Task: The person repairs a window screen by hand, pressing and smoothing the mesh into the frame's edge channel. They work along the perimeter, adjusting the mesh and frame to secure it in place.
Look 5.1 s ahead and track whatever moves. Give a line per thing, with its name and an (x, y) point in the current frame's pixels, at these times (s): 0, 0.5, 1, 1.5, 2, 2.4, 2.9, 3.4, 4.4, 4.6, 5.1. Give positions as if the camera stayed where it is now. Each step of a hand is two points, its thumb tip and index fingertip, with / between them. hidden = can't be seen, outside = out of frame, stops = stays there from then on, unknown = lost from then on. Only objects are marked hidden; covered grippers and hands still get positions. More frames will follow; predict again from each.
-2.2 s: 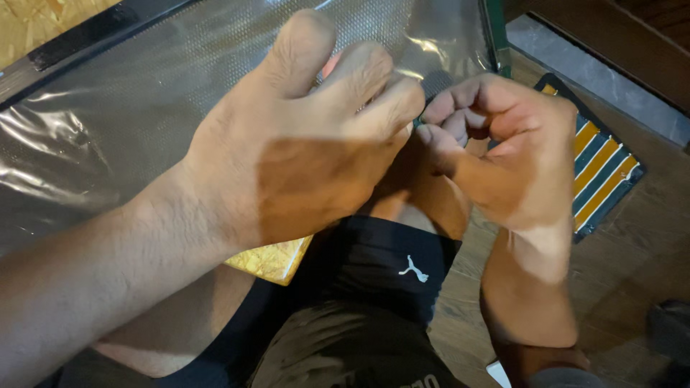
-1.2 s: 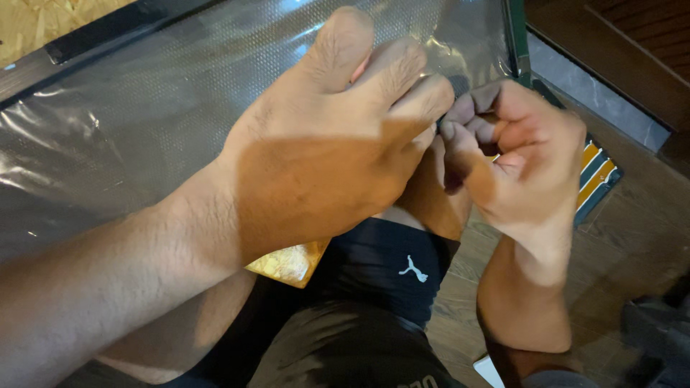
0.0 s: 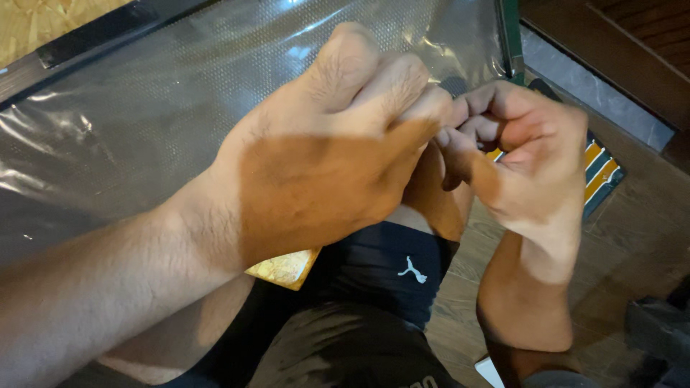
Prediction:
window screen with dark frame and plastic film: (156, 142) (175, 167) (201, 162) (201, 164) (198, 156) (197, 148) (207, 143) (208, 142) (215, 142) stops
left hand: (395, 136)/(407, 86) (416, 157)/(412, 109) (482, 153)/(493, 91) (471, 160)/(473, 108) (469, 156)/(464, 106) (463, 151)/(462, 101) (480, 132)/(491, 88) (486, 142)/(478, 100) (504, 144)/(486, 101) (509, 146)/(490, 98) (494, 149)/(492, 97)
right hand: (444, 131)/(445, 122) (444, 155)/(456, 142) (499, 139)/(508, 115) (507, 130)/(508, 123) (516, 128)/(514, 120) (514, 120)/(508, 115) (520, 120)/(519, 111) (520, 121)/(519, 115) stops

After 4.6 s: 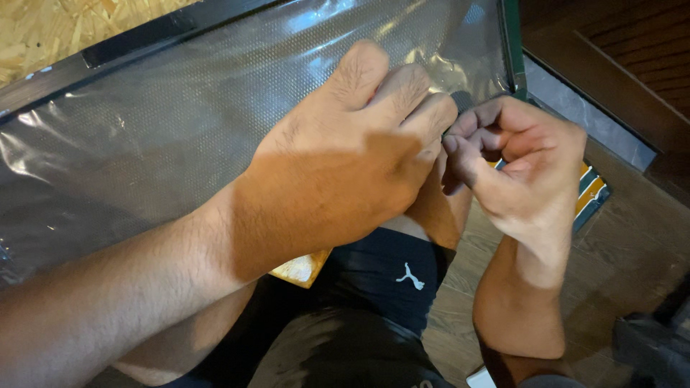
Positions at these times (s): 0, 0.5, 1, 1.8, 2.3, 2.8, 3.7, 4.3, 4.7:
left hand: (420, 159)/(405, 120) (413, 162)/(409, 118) (412, 165)/(404, 121) (412, 158)/(404, 116) (401, 166)/(394, 130) (407, 163)/(406, 115) (415, 151)/(419, 105) (411, 151)/(414, 106) (420, 155)/(417, 112)
right hand: (455, 136)/(453, 139) (453, 136)/(454, 137) (460, 129)/(456, 139) (459, 135)/(455, 131) (445, 151)/(464, 134) (455, 131)/(463, 133) (464, 134)/(467, 138) stops

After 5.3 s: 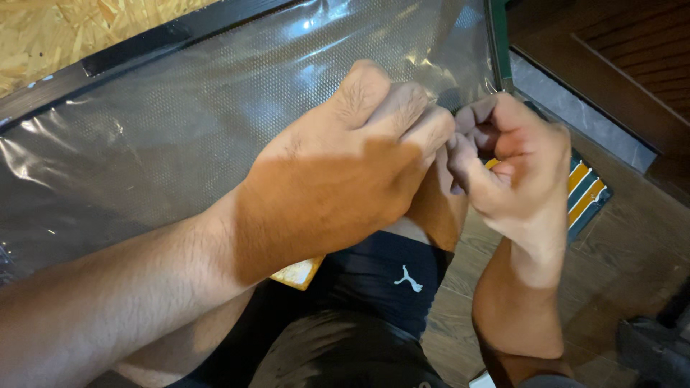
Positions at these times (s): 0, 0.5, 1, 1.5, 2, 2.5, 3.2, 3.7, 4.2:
window screen with dark frame and plastic film: (175, 156) (184, 150) (238, 121) (345, 83) (241, 127) (241, 127) (287, 136) (290, 133) (86, 129)
strip of green tape: hidden (503, 110) (558, 149) hidden hidden hidden hidden hidden hidden
left hand: (405, 161)/(407, 111) (409, 175)/(423, 132) (407, 189)/(441, 146) (366, 193)/(386, 171) (401, 238)/(416, 216) (106, 382)/(128, 344) unknown
right hand: (457, 133)/(457, 133) (552, 109)/(543, 118) (596, 137)/(591, 138) (445, 193)/(439, 202) (451, 188)/(444, 200) (518, 95)/(502, 105) (579, 151)/(546, 129) (596, 156)/(559, 133) (567, 184)/(600, 155)

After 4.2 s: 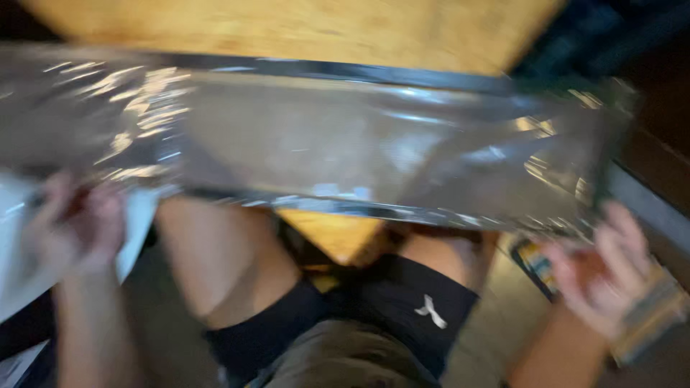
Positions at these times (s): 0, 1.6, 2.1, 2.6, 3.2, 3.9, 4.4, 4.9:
window screen with dark frame and plastic film: (259, 138) (349, 153) (350, 158) (351, 160) (346, 157) stops
small piece of black tape: hidden (445, 245) (449, 247) (460, 251) (464, 251) (459, 253) (457, 252) (454, 254)
left hand: (56, 189)/(60, 193) (211, 183)/(208, 171) (410, 250)/(421, 258) (436, 251)/(443, 261) (446, 252)/(449, 260) stops
right hand: (573, 249)/(601, 228) (472, 250)/(489, 226) (446, 255)/(450, 250) (458, 258)/(462, 255) (458, 257)/(466, 254) (457, 258)/(465, 256) (453, 255)/(465, 252) (455, 258)/(462, 257)

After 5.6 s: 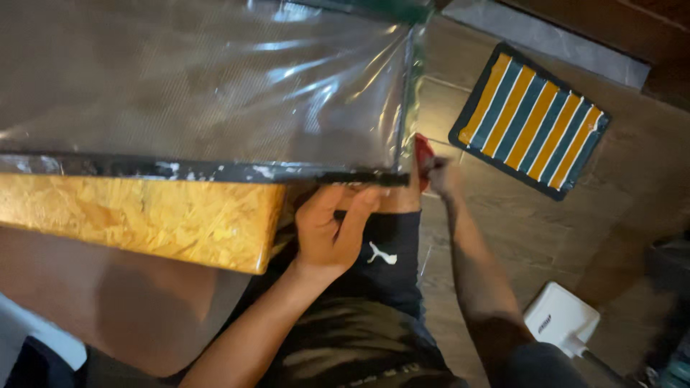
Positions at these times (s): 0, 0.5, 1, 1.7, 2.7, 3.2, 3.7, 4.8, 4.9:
window screen with dark frame and plastic film: (172, 81) (140, 84) (106, 67) (19, 57) (114, 83) (124, 81) stops
left hand: (372, 194)/(375, 189) (372, 196)/(380, 193) (402, 276)/(370, 283) (374, 263)/(347, 258) (401, 14)/(421, 19) (425, 26)/outside (426, 11)/outside (417, 21)/(393, 13) (421, 16)/(399, 10)
right hand: (426, 162)/(421, 161) (400, 145)/(412, 154) (449, 118)/(444, 135) (425, 14)/outside (423, 56)/(415, 21) (424, 54)/(421, 15) (425, 51)/(424, 26) stops

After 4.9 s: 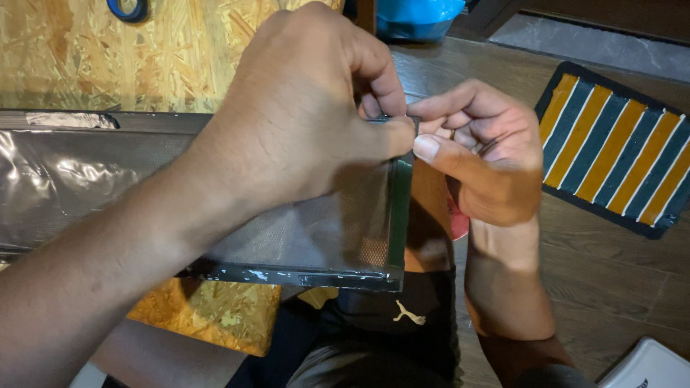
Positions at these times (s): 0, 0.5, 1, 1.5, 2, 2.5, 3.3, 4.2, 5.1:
left hand: (409, 124)/(384, 123) (411, 128)/(387, 126) (410, 129)/(392, 126) (408, 130)/(387, 122) (408, 136)/(390, 126) (406, 137)/(386, 133) (415, 142)/(389, 130) (423, 147)/(384, 137) (411, 157)/(374, 147)
right hand: (427, 141)/(427, 118) (430, 142)/(429, 118) (428, 142)/(426, 118) (426, 131)/(423, 115) (428, 131)/(428, 128) (422, 133)/(420, 131) stops

